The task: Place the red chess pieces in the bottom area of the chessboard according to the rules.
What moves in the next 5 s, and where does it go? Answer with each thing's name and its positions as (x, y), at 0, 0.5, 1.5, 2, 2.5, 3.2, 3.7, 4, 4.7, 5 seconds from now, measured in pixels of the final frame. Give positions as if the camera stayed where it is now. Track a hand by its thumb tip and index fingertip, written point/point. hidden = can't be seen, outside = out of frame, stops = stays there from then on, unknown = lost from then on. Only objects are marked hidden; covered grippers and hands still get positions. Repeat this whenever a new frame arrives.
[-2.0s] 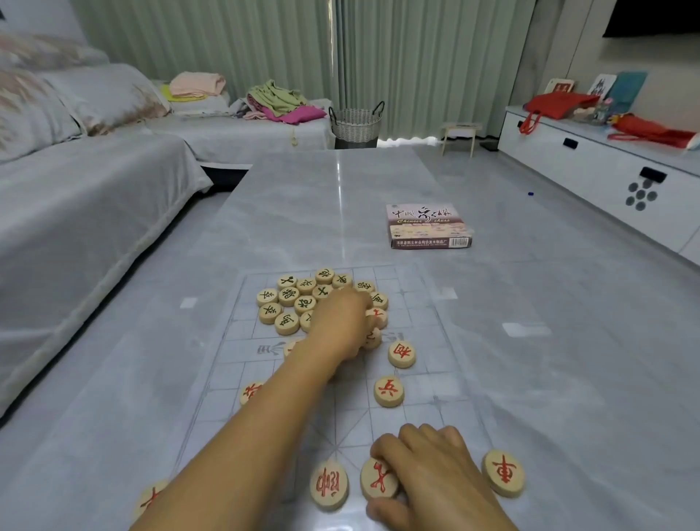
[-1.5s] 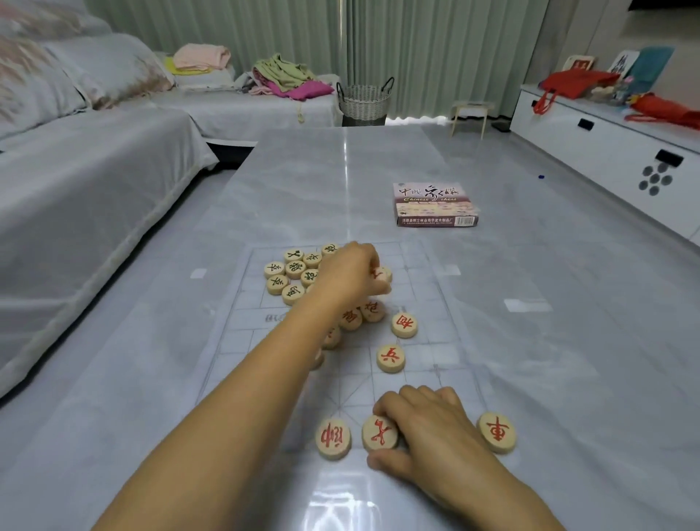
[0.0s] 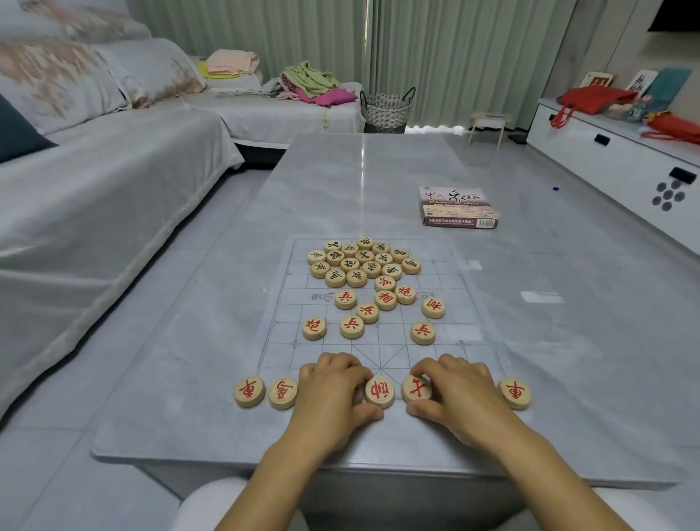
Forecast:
red elephant chess piece: (433, 308) (433, 308) (448, 345) (448, 391) stops
red elephant chess piece: (385, 299) (385, 299) (385, 299) (385, 299) (385, 299) (386, 303) (308, 377) (316, 393) stops
red cannon chess piece: (314, 327) (314, 327) (312, 346) (316, 389) (307, 330) stops
left hand: (388, 396)/(380, 355) (389, 394)/(383, 349) (319, 349)/(317, 325) (328, 388)/(324, 356) (318, 323)/(316, 299) (389, 295)/(378, 284) (305, 393)/(326, 364) (328, 401)/(321, 357) (327, 396)/(322, 363) (329, 398)/(322, 365)
right hand: (399, 390)/(403, 356) (399, 391)/(402, 354) (442, 356)/(431, 328) (439, 398)/(422, 358) (426, 393)/(431, 365) (428, 394)/(433, 366) (429, 393)/(433, 366) (429, 394)/(435, 371) (431, 395)/(433, 366) (434, 397)/(433, 365)

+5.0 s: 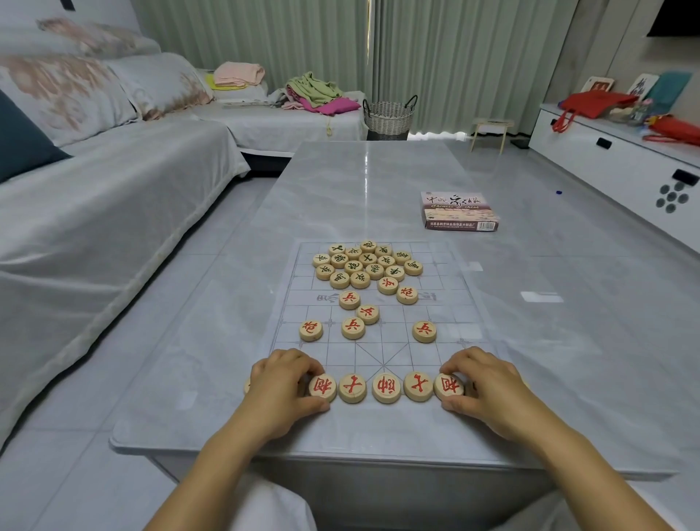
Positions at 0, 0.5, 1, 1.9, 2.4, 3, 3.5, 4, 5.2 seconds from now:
red cannon chess piece: (311, 330) (311, 330) (311, 330) (311, 329) (298, 336) stops
red cannon chess piece: (407, 294) (407, 294) (407, 294) (407, 294) (477, 331) (470, 341) stops
left hand: (334, 393)/(327, 362) (335, 392)/(328, 362) (319, 367)/(312, 346) (312, 334)/(310, 305) (307, 342)/(298, 317) (305, 347)/(307, 324) (314, 342)/(296, 329) (313, 341)/(302, 318) (313, 344)/(299, 313)
right hand: (435, 392)/(434, 362) (435, 394)/(434, 363) (437, 370)/(436, 343) (403, 294)/(408, 282) (463, 328)/(473, 311) (460, 348)/(457, 324) (458, 348)/(457, 325) (458, 349)/(457, 321) (459, 347)/(456, 305)

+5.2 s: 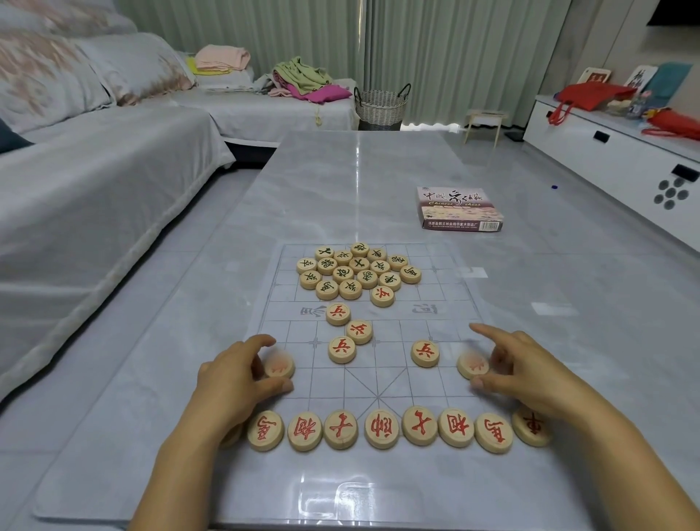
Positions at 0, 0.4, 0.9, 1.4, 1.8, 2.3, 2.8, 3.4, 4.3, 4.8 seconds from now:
red soldier chess piece: (424, 353) (426, 349) (494, 339) stops
red soldier chess piece: (342, 349) (342, 349) (342, 350) (342, 353) (416, 343) (429, 343) stops
red soldier chess piece: (359, 331) (359, 331) (359, 331) (359, 331) (359, 331) (359, 331) (359, 331) (359, 331) (355, 339) (373, 340)
left hand: (294, 372)/(277, 333) (290, 354)/(266, 322) (348, 347)/(338, 320) (357, 357)/(342, 331) (418, 350)/(416, 320) (432, 346)/(431, 321) (435, 349)/(429, 319) (434, 349)/(435, 318) (354, 345)/(348, 311) (377, 344)/(373, 316)
right hand: (466, 373)/(461, 323) (416, 342)/(407, 323) (492, 327)/(488, 312) (486, 346)/(487, 323) (485, 343)/(487, 318) (487, 343)/(487, 322) (487, 344)/(486, 320) (488, 343)/(485, 320) (486, 350)/(490, 320) (484, 348)/(486, 319)

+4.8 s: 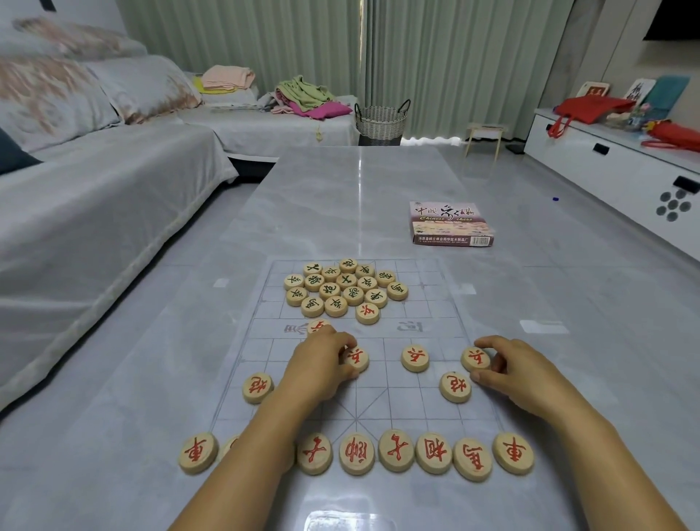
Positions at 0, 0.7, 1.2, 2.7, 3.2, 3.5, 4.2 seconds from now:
red soldier chess piece: (319, 328) (319, 330) (295, 338) (245, 355) (244, 355) (244, 356) (238, 358)
red soldier chess piece: (367, 313) (367, 313) (367, 313) (367, 313) (363, 312) (351, 318) (302, 359)
left hand: (358, 363)/(356, 334) (318, 333)/(318, 312) (293, 341)/(312, 330) (234, 358)/(247, 329) (248, 357)/(245, 339) (243, 357)/(247, 335) (237, 357)/(241, 335)
right hand: (468, 368)/(471, 338) (466, 370)/(473, 335) (469, 373)/(478, 333) (339, 306)/(339, 294) (347, 317)/(357, 303) (333, 326)/(342, 304) (278, 369)/(297, 343)

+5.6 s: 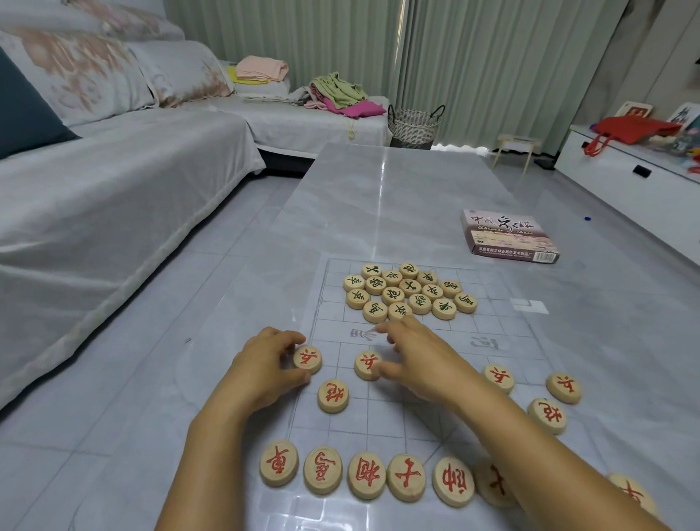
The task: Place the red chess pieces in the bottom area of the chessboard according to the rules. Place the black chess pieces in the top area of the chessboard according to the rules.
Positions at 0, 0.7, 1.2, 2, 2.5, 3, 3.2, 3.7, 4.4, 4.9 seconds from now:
black general chess piece: (374, 285) (374, 285) (374, 285) (374, 285) (374, 285) (374, 285) (374, 285) (389, 263) (424, 268) (415, 266)
black advisor chess piece: (410, 287) (410, 287) (410, 287) (410, 287) (410, 287) (410, 287) (409, 288) (411, 297) (413, 308) (413, 308)
black elephant chess piece: (419, 303) (419, 303) (426, 313) (432, 321) stops
black chariot chess piece: (443, 308) (445, 308) (448, 311) (451, 316) (453, 318) stops
black cannon chess piece: (408, 270) (408, 270) (408, 270) (408, 270) (408, 270) (408, 270) (407, 270) (413, 279) (421, 291) (421, 291)
left hand: (311, 370)/(305, 331) (356, 318)/(353, 290) (380, 304)/(378, 266) (361, 300)/(362, 263) (348, 299)/(361, 270) (335, 294)/(351, 269) (332, 292)/(348, 267) (337, 288)/(351, 266) (343, 283)/(358, 266) (342, 285)/(358, 267)
right hand: (367, 361)/(369, 316) (439, 308)/(437, 295) (417, 312)/(420, 297) (428, 328)/(420, 301) (412, 296)/(407, 283) (422, 282)/(412, 279) (412, 270)/(403, 267) (381, 269)/(387, 258) (427, 262)/(420, 254) (408, 269)/(411, 258)

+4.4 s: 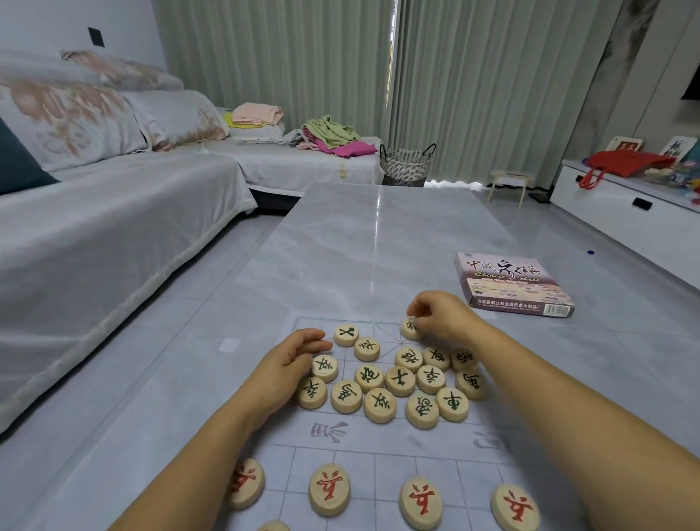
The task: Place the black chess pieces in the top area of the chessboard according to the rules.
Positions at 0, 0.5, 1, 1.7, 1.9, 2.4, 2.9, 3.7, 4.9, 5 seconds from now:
black general chess piece: (412, 327) (402, 325) stops
black advisor chess piece: (400, 380) (400, 380) (400, 380) (400, 380) (398, 379) (426, 322) stops
black advisor chess piece: (346, 335) (346, 335) (346, 335) (346, 335) (346, 335) (346, 335) (346, 335) (344, 324) (371, 321) (372, 320)
left hand: (307, 354)/(327, 331) (307, 357)/(328, 333) (306, 357)/(328, 335) (305, 356)/(328, 336) (305, 356)/(328, 336) (305, 356)/(327, 337) (318, 356)/(331, 337) (348, 321)/(328, 306) (370, 326)/(370, 301) (369, 323)/(367, 300)
right hand: (415, 321)/(407, 310) (392, 330)/(397, 314) (386, 324)/(396, 310) (415, 360)/(413, 344) (390, 387)/(389, 354) (418, 323)/(422, 309) (420, 332)/(421, 312) stops

